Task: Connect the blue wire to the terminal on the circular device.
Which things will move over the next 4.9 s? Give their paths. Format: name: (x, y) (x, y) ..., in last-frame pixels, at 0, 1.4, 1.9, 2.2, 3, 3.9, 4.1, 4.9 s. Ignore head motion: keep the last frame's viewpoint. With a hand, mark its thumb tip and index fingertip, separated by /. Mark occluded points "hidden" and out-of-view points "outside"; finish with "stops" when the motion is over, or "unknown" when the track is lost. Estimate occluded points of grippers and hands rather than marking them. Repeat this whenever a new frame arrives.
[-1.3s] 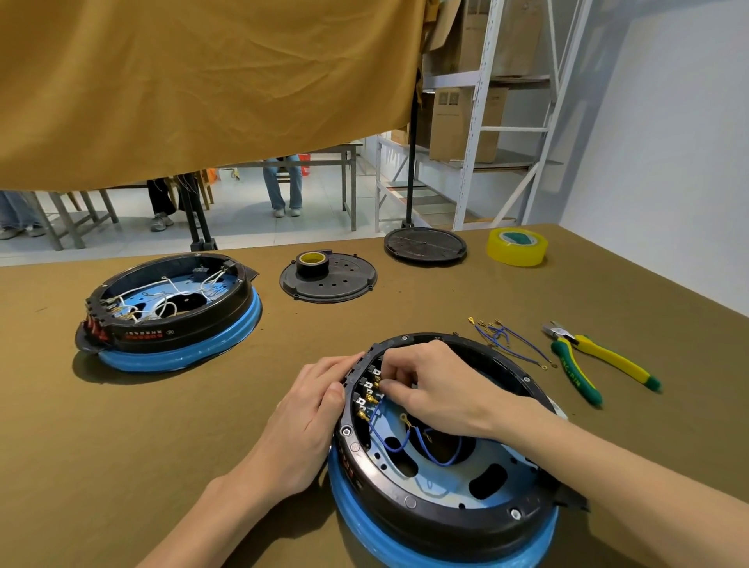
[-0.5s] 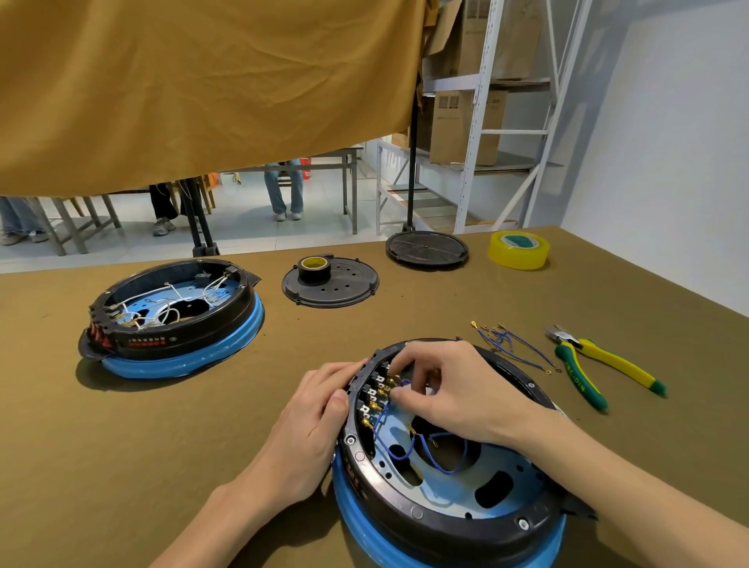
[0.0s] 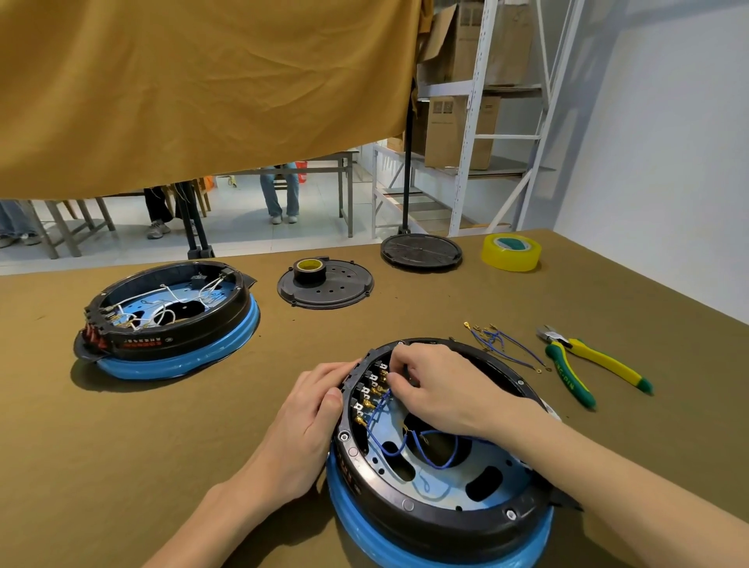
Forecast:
short blue wire: hidden (387, 390) (391, 390) (410, 344) (482, 329) (483, 338) stops
branched blue wire with brass connectors: (396, 449) (396, 449) (396, 449) (396, 449) (396, 449) (387, 447) (374, 414) (372, 415)
right hand: (386, 371)/(395, 382) (388, 372)/(399, 393) (396, 376)/(406, 397) (399, 334)/(403, 356) (484, 303)/(481, 308) (360, 384)/(372, 420) (361, 423)/(362, 412) (358, 416)/(367, 429)

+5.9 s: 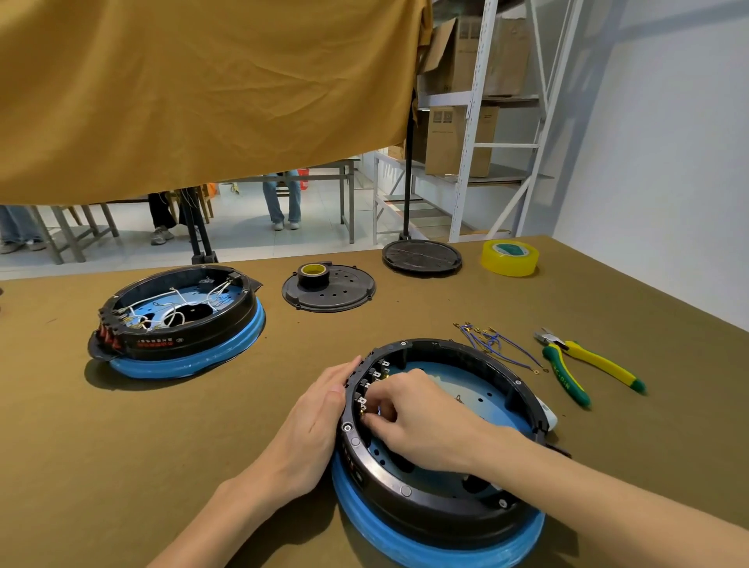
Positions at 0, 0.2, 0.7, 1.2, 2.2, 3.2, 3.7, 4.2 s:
branched blue wire with brass connectors: hidden hidden (386, 414) (399, 449) stops
right hand: (363, 411)/(385, 428) (362, 410)/(384, 428) (366, 418)/(374, 428) (395, 374)/(387, 386) (394, 364)/(388, 373) (375, 384)/(382, 398) (377, 386)/(382, 398) (422, 387)/(430, 396)

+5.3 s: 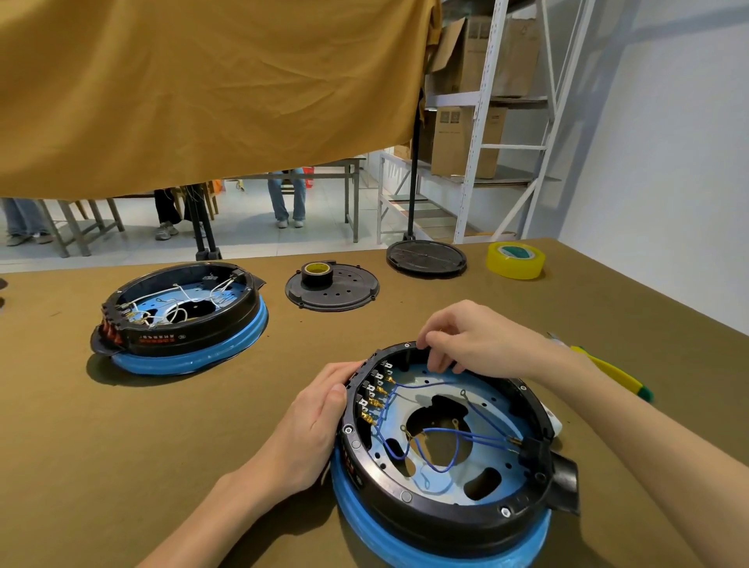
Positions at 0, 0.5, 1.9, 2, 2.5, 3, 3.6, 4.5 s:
branched blue wire with brass connectors: (400, 454) (400, 455) (401, 457) (402, 457) (401, 458) (400, 449) (410, 417) (420, 398)
left hand: (347, 376)/(373, 361) (349, 375)/(373, 360) (349, 377)/(375, 362) (349, 376)/(376, 363) (351, 378)/(376, 363) (350, 376)/(376, 363) (348, 374)/(375, 362) (371, 368)/(373, 332)
right hand: (431, 332)/(418, 349) (385, 381)/(391, 387) (392, 377)/(397, 378) (383, 388)/(391, 394) (379, 387)/(383, 395) (397, 379)/(401, 392) (415, 346)/(417, 356) (437, 336)/(430, 336)

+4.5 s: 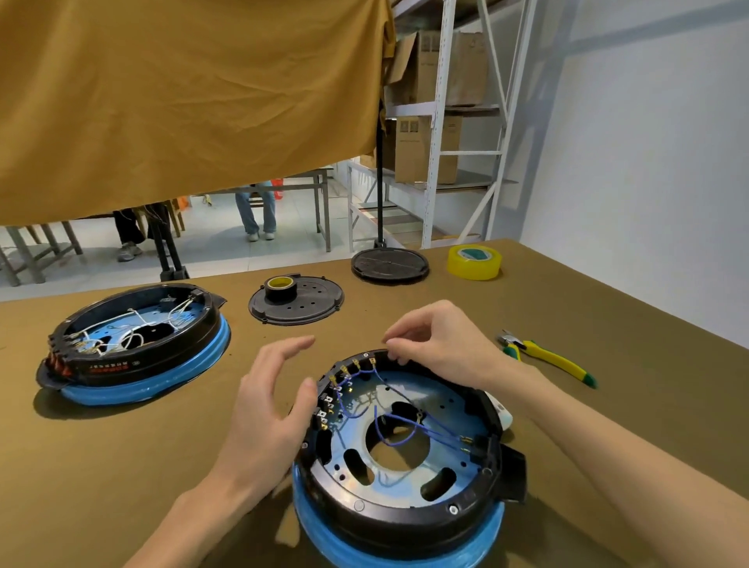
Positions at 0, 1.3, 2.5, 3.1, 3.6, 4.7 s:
branched blue wire with brass connectors: (372, 404) (380, 380) (375, 375) (385, 384) (377, 358) (433, 334)
left hand: (320, 379)/(323, 343) (459, 434)/(446, 438) (439, 418)/(423, 448) (400, 374)/(390, 327) (347, 353)/(367, 351) (351, 361)/(360, 339)
right hand: (390, 342)/(383, 343) (426, 340)/(429, 367) (427, 341)/(436, 368) (403, 350)/(395, 376) (427, 335)/(416, 354) (439, 321)/(452, 341)

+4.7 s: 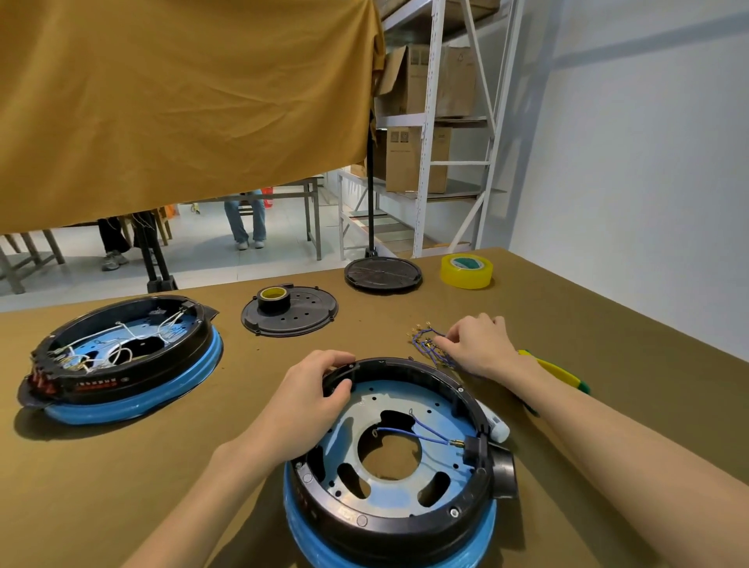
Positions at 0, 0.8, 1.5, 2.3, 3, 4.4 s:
blue wire with ring terminal: (413, 434) (429, 433) (414, 358) (451, 344) hidden hidden
left hand: (349, 374)/(357, 352) (449, 437)/(451, 438) (414, 367)/(417, 365) (435, 424)/(444, 421) (449, 428)/(450, 434) (450, 425)/(458, 430)
right hand: (435, 331)/(448, 351) (408, 350)/(427, 376) (421, 332)/(418, 360) (454, 331)/(456, 339) (431, 357)/(445, 382) (431, 356)/(439, 386)

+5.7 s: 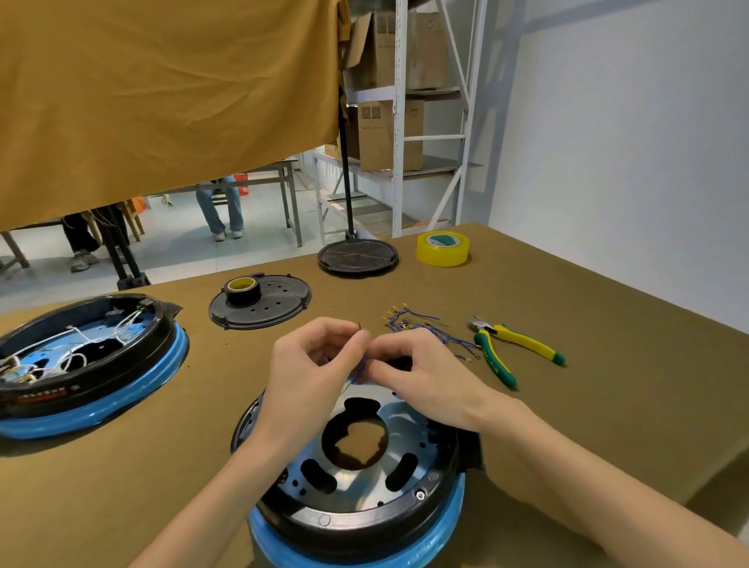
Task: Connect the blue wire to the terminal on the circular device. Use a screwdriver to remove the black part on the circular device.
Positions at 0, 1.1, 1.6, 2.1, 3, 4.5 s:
round black and blue device: (356, 454) (354, 451) (350, 465) (360, 464) (377, 411) (376, 409)
short blue wire with ring terminal: (360, 365) (408, 336) (408, 336) hidden hidden hidden
screwdriver with pale blue handle: hidden (443, 388) (434, 319) (404, 354) (470, 408) (530, 369)
left hand: (361, 335)/(364, 338) (335, 368)/(339, 335) (314, 389)/(302, 365) (299, 416)/(303, 392) (411, 446)/(388, 421) (418, 445)/(412, 410)
right hand: (366, 364)/(353, 374) (422, 359)/(428, 364) (433, 318)/(433, 320) (411, 361)/(420, 351) (455, 410)/(447, 407) (522, 293)/(534, 326)

